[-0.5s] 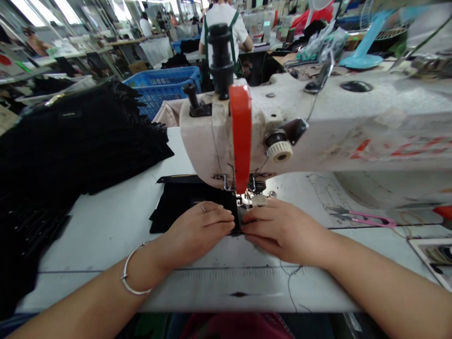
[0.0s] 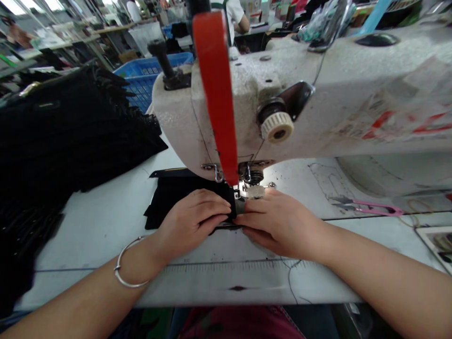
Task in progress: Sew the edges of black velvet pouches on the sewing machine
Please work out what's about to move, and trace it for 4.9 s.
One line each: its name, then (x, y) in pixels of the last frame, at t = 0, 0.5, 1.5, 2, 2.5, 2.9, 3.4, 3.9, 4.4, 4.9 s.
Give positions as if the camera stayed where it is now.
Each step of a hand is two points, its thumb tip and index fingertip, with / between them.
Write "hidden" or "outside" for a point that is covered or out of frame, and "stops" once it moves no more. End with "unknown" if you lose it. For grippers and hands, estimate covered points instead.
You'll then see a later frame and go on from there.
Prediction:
black velvet zipper pouch: (191, 198) (189, 197) (192, 192) (190, 191) (191, 194) (191, 195) (190, 193) (191, 187) (190, 187) (188, 185)
left hand: (225, 215)/(232, 211) (225, 224)/(233, 220) (224, 213)/(232, 212) (218, 193)/(222, 192) (226, 208)/(229, 206) (227, 212)/(234, 204) (228, 209)/(234, 204) (226, 209)/(232, 206) (228, 208)/(232, 205) (231, 206)/(233, 208)
right hand: (246, 229)/(237, 225) (246, 230)/(235, 225) (248, 224)/(236, 218) (239, 213)/(235, 209) (240, 216)/(241, 220) (240, 221)/(237, 218) (242, 222)/(236, 217) (244, 220)/(237, 210) (248, 221)/(238, 214) (248, 219)/(237, 212)

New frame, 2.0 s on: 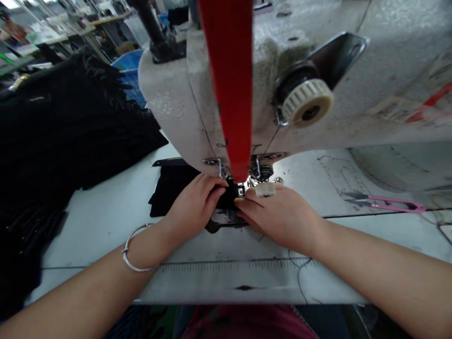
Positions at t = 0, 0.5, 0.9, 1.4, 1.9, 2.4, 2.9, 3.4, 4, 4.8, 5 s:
black velvet zipper pouch: (192, 188) (193, 191) (194, 192) (193, 190) (193, 184) (192, 183) (190, 182) (191, 181) (189, 171) (183, 185) (180, 185)
left hand: (221, 189)/(226, 188) (230, 205)/(233, 203) (231, 209)/(238, 200) (232, 206)/(238, 200) (230, 206)/(237, 203) (233, 205)/(237, 202) (235, 203)/(237, 204) (223, 206)/(237, 201) (225, 187)/(236, 187) (220, 188)/(235, 187) (209, 186)/(226, 181)
right hand: (244, 210)/(239, 205) (245, 213)/(246, 217) (246, 219)/(242, 215) (248, 220)/(241, 214) (249, 217)/(241, 206) (253, 218)/(243, 211) (254, 217)/(242, 209) (251, 216)/(238, 205) (250, 205)/(236, 192) (251, 208)/(241, 198) (251, 210)/(242, 200)

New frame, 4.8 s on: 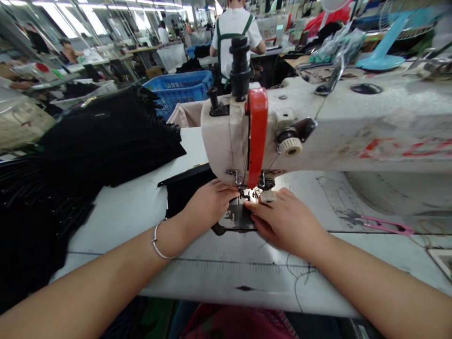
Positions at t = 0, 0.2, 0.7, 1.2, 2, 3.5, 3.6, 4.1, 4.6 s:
black velvet zipper pouch: (198, 190) (195, 190) (207, 243) (212, 247) (218, 239) (220, 238) (220, 237) (218, 230) (217, 208)
left hand: (229, 196)/(241, 196) (219, 193)/(234, 191) (225, 206)/(240, 195) (230, 216)/(241, 212) (226, 282)/(244, 268) (239, 296)/(248, 285) (237, 275)/(251, 256) (235, 252)/(248, 230) (233, 256)/(244, 253)
right hand: (255, 216)/(247, 207) (254, 218)/(247, 209) (247, 227)/(236, 210) (250, 227)/(241, 213) (257, 306)/(244, 295) (262, 315)/(249, 304) (262, 315)/(248, 305) (258, 294)/(244, 290) (250, 264)/(240, 257)

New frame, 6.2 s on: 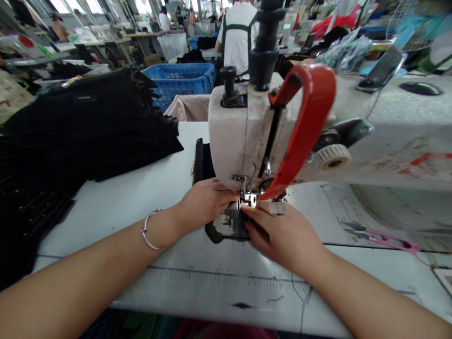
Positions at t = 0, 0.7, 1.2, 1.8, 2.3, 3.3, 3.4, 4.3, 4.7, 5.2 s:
black velvet zipper pouch: (213, 172) (202, 242) (203, 248) (203, 234) (205, 231) (199, 187) (202, 182) (205, 195) (204, 188) (204, 183)
left hand: (232, 198)/(240, 200) (228, 208)/(235, 205) (224, 218)/(244, 214) (229, 224)/(244, 218) (240, 262)/(250, 240) (228, 219)/(238, 207) (227, 216)/(236, 207) (238, 218)/(245, 220) (238, 209)/(246, 212) (235, 203)/(243, 205)
right hand: (251, 223)/(244, 212) (255, 225)/(244, 217) (262, 235)/(246, 230) (265, 229)/(245, 219) (263, 228)/(246, 219) (266, 212)/(263, 210) (266, 208)/(268, 209) (253, 224)/(244, 223) (254, 217)/(245, 214) (254, 210)/(247, 208)

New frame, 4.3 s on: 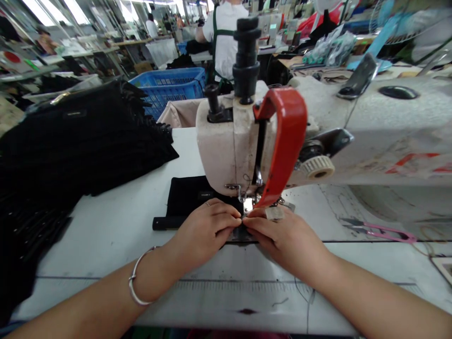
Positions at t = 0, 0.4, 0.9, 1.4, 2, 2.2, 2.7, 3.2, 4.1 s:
black velvet zipper pouch: (203, 202) (201, 195) (201, 190) (200, 190) (190, 193) (192, 191) (182, 242) (183, 331) hidden
left hand: (237, 223)/(245, 224) (237, 214)/(245, 216) (234, 208)/(241, 209) (233, 207)/(242, 207) (231, 208)/(236, 208) (231, 206)/(237, 204) (152, 227)/(143, 208) (168, 255)/(166, 235) outside
right hand: (253, 228)/(244, 227) (254, 220)/(245, 218) (254, 213)/(246, 212) (252, 213)/(246, 211) (245, 211)/(242, 211) (247, 209)/(242, 207) (199, 332)/(197, 304) (215, 287)/(213, 248) outside

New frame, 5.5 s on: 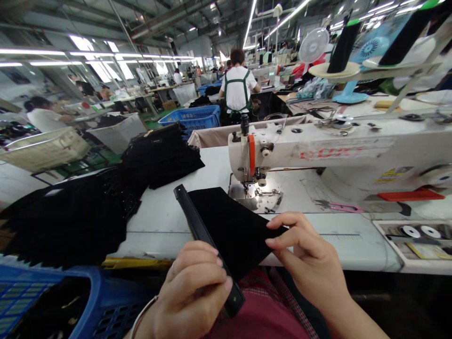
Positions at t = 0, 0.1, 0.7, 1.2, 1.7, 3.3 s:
black velvet zipper pouch: (227, 235) (228, 235) (238, 271) (244, 285) (242, 280) (238, 263)
left hand: (220, 273)/(230, 291) (219, 274)/(230, 291) (217, 251)/(216, 244) (225, 241)/(221, 231) (221, 237)/(221, 227) unknown
right hand: (273, 242)/(272, 249) (273, 242)/(271, 249) (272, 240)/(272, 231) (283, 228)/(279, 225) (287, 229)/(281, 226) (281, 250)/(294, 241)

